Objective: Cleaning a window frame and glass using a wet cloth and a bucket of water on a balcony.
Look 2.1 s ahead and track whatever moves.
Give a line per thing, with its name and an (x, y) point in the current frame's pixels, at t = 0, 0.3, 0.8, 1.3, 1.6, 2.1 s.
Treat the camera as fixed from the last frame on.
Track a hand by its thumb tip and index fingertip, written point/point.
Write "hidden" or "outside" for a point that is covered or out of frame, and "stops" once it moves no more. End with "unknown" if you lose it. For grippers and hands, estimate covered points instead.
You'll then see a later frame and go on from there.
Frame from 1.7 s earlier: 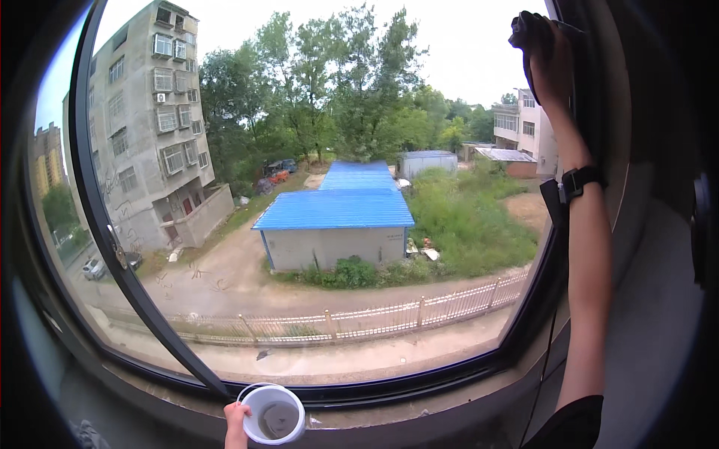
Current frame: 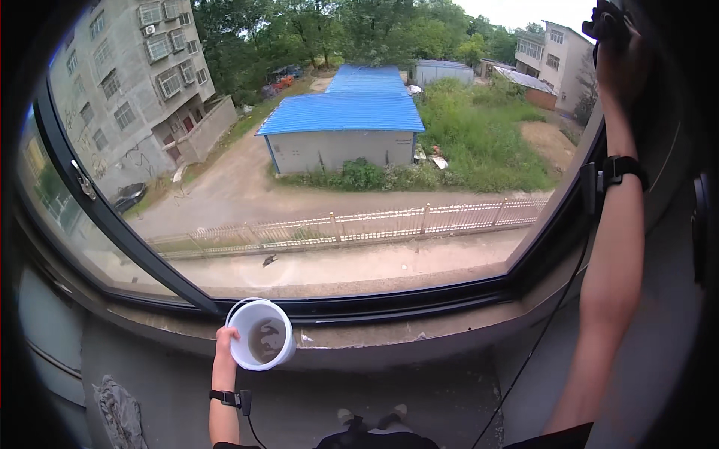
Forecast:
white plastic bucket: (259, 335) (267, 334) (278, 329) (282, 328) (281, 324) (286, 334)
dark cleaning cloth: (608, 25) (607, 75) hidden hidden (96, 113) (244, 325)
left hand: (238, 337)/(239, 339) (241, 331)/(243, 328) (251, 329)/(247, 328) (258, 325)/(256, 328) (257, 322)/(257, 325) (260, 323)/(261, 322)
right hand: (602, 26)/(617, 26) (594, 64)/(601, 54) unknown

